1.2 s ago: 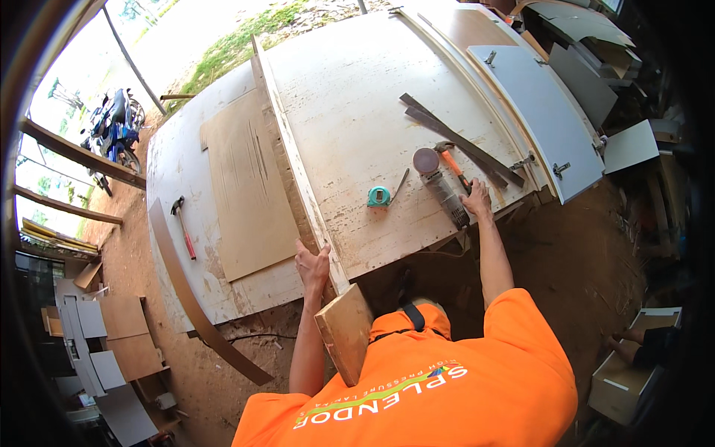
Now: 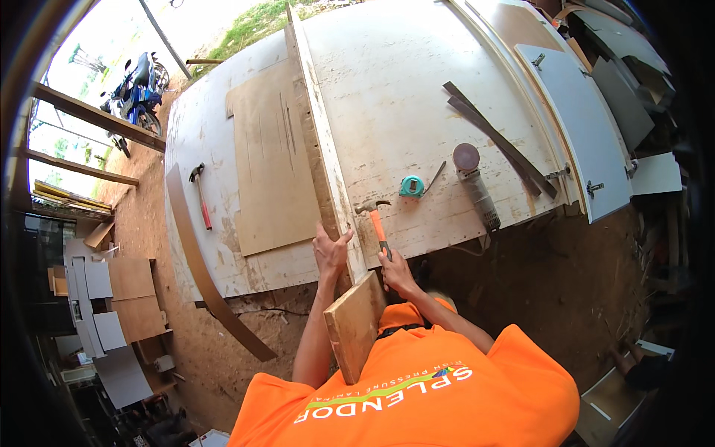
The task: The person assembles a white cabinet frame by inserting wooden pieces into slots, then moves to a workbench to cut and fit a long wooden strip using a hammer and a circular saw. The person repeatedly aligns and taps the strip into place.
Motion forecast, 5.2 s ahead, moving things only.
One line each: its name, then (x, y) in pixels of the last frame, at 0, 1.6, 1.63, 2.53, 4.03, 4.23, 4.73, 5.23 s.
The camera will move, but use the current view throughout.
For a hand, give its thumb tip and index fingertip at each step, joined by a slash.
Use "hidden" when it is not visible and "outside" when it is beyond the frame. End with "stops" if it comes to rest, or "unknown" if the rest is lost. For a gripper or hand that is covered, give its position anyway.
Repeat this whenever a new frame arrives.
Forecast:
orange-handled claw hammer: (378, 228) (353, 90) (348, 91) (357, 89) (331, 92) (349, 91) (331, 90) (349, 81)
long wooden T-shaped saw guide: (331, 168) (320, 148) stops
left hand: (349, 228)/(329, 220) (340, 199)/(311, 203) (340, 199)/(311, 203) (334, 197)/(308, 199) stops
right hand: (382, 251)/(386, 257) (350, 103)/(347, 113) (345, 101)/(343, 111) (349, 97)/(345, 106) (331, 105)/(331, 113) (339, 102)/(337, 109) (331, 104)/(333, 113) (337, 96)/(339, 105)

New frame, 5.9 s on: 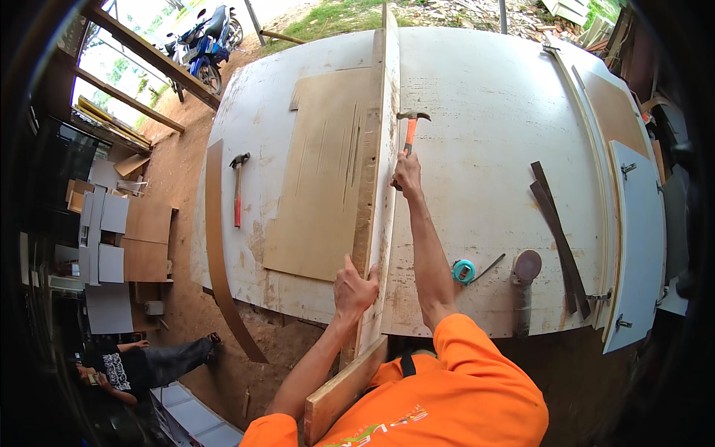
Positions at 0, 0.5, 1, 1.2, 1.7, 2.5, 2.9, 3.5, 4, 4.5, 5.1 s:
orange-handled claw hammer: (409, 135) (469, 151) (564, 226) (558, 245) stops
long wooden T-shaped saw guide: (378, 196) (377, 199) (382, 210) (395, 218) (425, 230) (420, 251) (417, 243) (413, 248) (420, 235) stops
left hand: (375, 267)/(347, 258) (375, 264)/(347, 252) (387, 263)/(365, 254) (406, 264)/(386, 255) (451, 271)/(444, 256) (342, 336)/(327, 335) (339, 328)/(341, 331) (324, 341)/(329, 344) (328, 329)/(333, 332) (332, 323)/(331, 327) (337, 309)/(335, 314)
right hand: (409, 149)/(409, 158) (462, 172)/(462, 177) (568, 254)/(575, 241) (561, 271)/(568, 258) (517, 371)/(507, 360) (487, 378)/(493, 376) (490, 370)/(499, 366) (482, 363)/(486, 360) (489, 351)/(502, 347) (489, 352)/(508, 347) (444, 304)/(457, 291)

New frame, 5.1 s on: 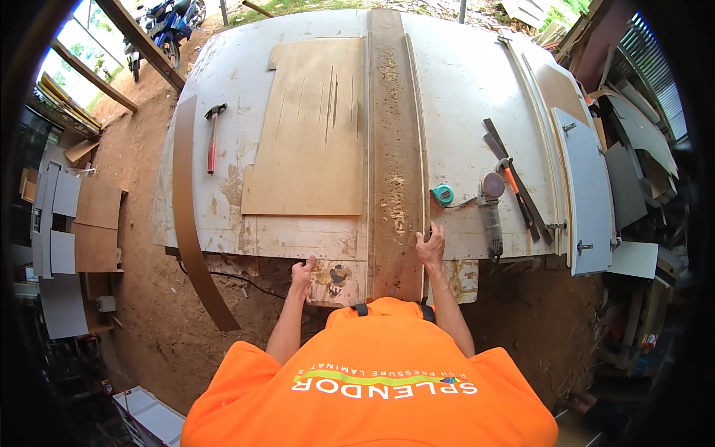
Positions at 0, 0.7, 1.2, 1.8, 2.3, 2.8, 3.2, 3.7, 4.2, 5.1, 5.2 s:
orange-handled claw hammer: (512, 183) (512, 183) (512, 183) (512, 183) (512, 183) (512, 183) (512, 183) (509, 184) (521, 163) (413, 224) (414, 225)
long wooden T-shaped saw guide: (395, 168) (394, 167) (393, 167) (392, 166) (390, 165) (388, 151) (397, 160) (398, 151) (393, 148) (390, 134) (387, 130)
left hand: (313, 254)/(309, 263) (313, 256)/(308, 266) (314, 257)/(308, 265) (314, 257)/(308, 264) (313, 257)/(308, 264) (308, 254)/(304, 261) (312, 245)/(296, 244) (365, 172)/(351, 168) (367, 172)/(351, 169) (386, 173)/(370, 165) (390, 189)/(374, 176)
right hand: (421, 233)/(431, 222) (423, 235)/(430, 222) (419, 236)/(429, 223) (419, 237)/(428, 224) (418, 236)/(429, 221) (413, 234)/(423, 223) (437, 230)/(439, 224) (512, 210)/(523, 202) (526, 180)/(526, 186) (401, 238)/(403, 243) (397, 236)/(399, 242)

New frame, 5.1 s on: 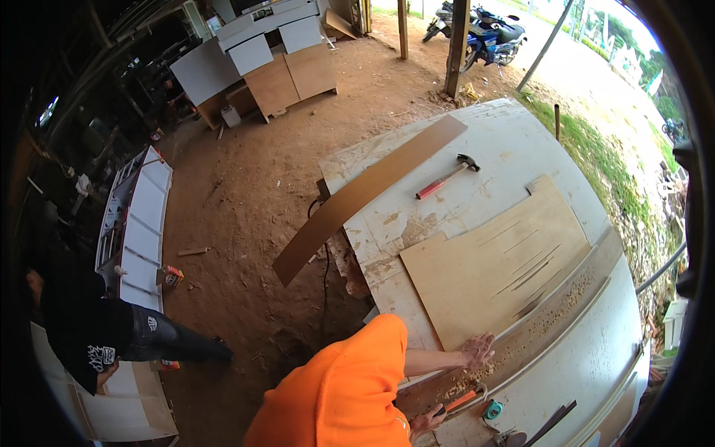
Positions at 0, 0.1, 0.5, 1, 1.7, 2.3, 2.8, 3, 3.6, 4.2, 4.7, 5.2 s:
orange-handled claw hammer: (459, 401) (458, 402) (457, 401) (458, 401) (452, 396) (449, 386) (455, 389) (467, 390) (581, 324) (565, 309) stops
long wooden T-shaped saw guide: (527, 341) (530, 338) (535, 334) (535, 333) (515, 355) (515, 355) (514, 355) (515, 353) (522, 346) stops
left hand: (492, 354)/(492, 336) (480, 366)/(485, 346) (470, 375)/(477, 363) (472, 367)/(475, 361) (427, 384)/(443, 369) (427, 381)/(442, 367) (426, 382)/(441, 367) (426, 383)/(441, 368) (422, 384)/(437, 370) stops
right hand: (442, 399)/(437, 400) (443, 394)/(438, 396) (445, 394)/(438, 397) (448, 403)/(439, 406) (438, 398)/(432, 402) (436, 391)/(433, 396) (437, 393)/(436, 398) (450, 395)/(445, 399) (567, 329)/(559, 334) (556, 313)/(550, 319) stops

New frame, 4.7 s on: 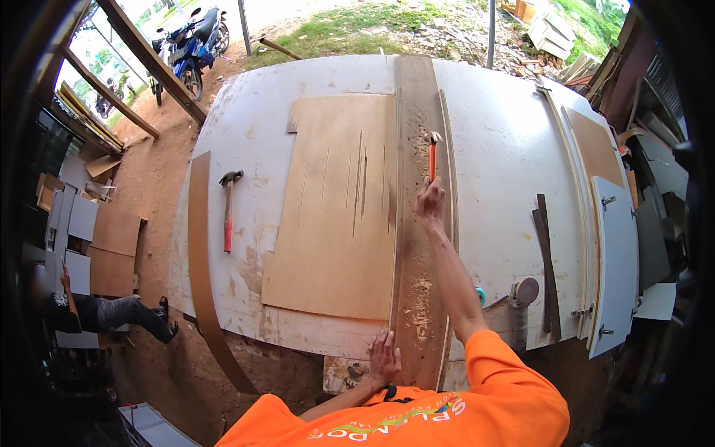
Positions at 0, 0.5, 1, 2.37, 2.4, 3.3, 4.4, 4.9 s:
orange-handled claw hammer: (432, 162) (428, 164) (438, 172) (487, 244) stops
left hand: (398, 350)/(391, 333) (399, 350)/(392, 332) (398, 349)/(391, 330) (319, 306)/(281, 279) (318, 304)/(280, 278) (253, 331)/(262, 331) (256, 355)/(222, 350) (249, 356)/(215, 347)
right hand: (426, 180)/(429, 185) (425, 176)/(429, 183) (431, 188)/(434, 191) (385, 309)/(388, 288) (367, 317)/(367, 293) (370, 311)/(358, 294) (373, 308)/(361, 290) (375, 313)/(363, 292)

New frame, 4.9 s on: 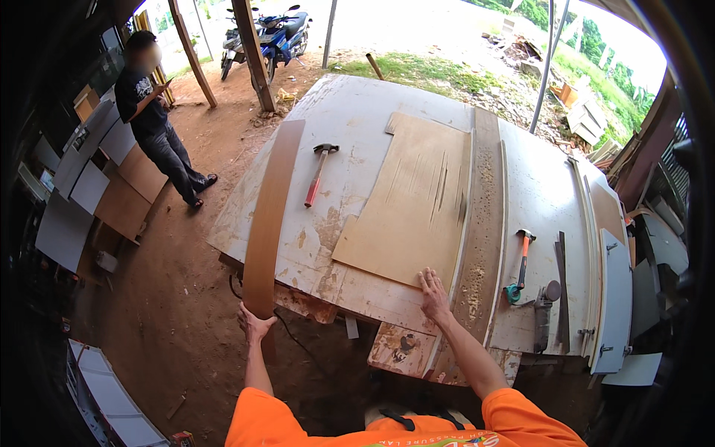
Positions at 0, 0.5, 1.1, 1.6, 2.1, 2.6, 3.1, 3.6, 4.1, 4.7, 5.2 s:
long brown wood-grain laminate strip: (266, 223) (296, 285) (372, 433) outside (402, 409) (402, 400) (400, 400) (401, 398) (402, 400) (401, 406) (387, 381)
left hand: (276, 320)/(241, 301) (322, 300)/(290, 307) (361, 386)/(361, 376) (391, 388)/(395, 387) (396, 359)/(394, 359) (390, 362)/(388, 364) (390, 362)/(389, 361) (391, 361)/(389, 360) (395, 367)/(391, 361) (407, 320)/(403, 300) (439, 272)/(441, 251)
right hand: (429, 296)/(424, 274) (352, 371)/(353, 360) outside outside outside outside outside outside outside outside unknown

